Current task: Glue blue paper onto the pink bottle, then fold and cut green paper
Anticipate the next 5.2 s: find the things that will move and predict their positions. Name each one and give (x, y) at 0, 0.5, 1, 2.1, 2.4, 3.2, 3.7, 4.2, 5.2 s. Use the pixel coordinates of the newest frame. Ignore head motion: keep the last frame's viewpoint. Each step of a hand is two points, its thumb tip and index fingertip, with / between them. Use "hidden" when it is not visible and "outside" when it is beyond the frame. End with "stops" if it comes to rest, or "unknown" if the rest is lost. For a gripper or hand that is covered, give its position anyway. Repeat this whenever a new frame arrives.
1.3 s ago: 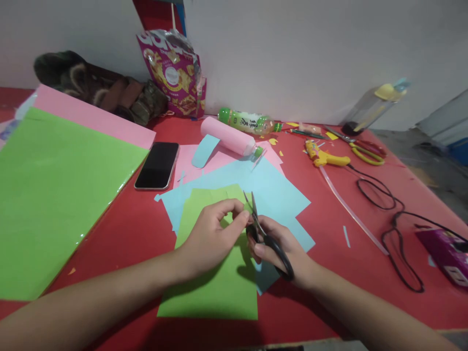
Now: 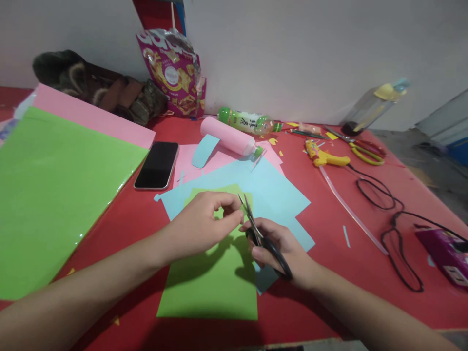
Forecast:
black-handled scissors: (257, 233) (257, 233) (257, 234) (254, 235) (253, 235) (252, 232) (270, 220) (264, 229) (284, 216)
small green paper piece: (244, 212) (243, 213) (243, 213) (239, 216) (237, 217) (231, 226) (244, 232) (246, 247) (256, 227)
left hand: (240, 212)/(239, 226) (241, 215)/(241, 229) (241, 216)/(242, 230) (235, 215)/(229, 227) (234, 215)/(227, 226) (232, 215)/(224, 224) (236, 237)/(231, 248) (238, 248)/(228, 254) (252, 230)/(253, 239)
right hand: (250, 249)/(243, 233) (250, 250)/(242, 233) (252, 254)/(244, 235) (245, 251)/(241, 234) (243, 251)/(241, 235) (239, 247)/(241, 231) (249, 239)/(255, 213) (246, 252)/(249, 222) (259, 226)/(270, 206)

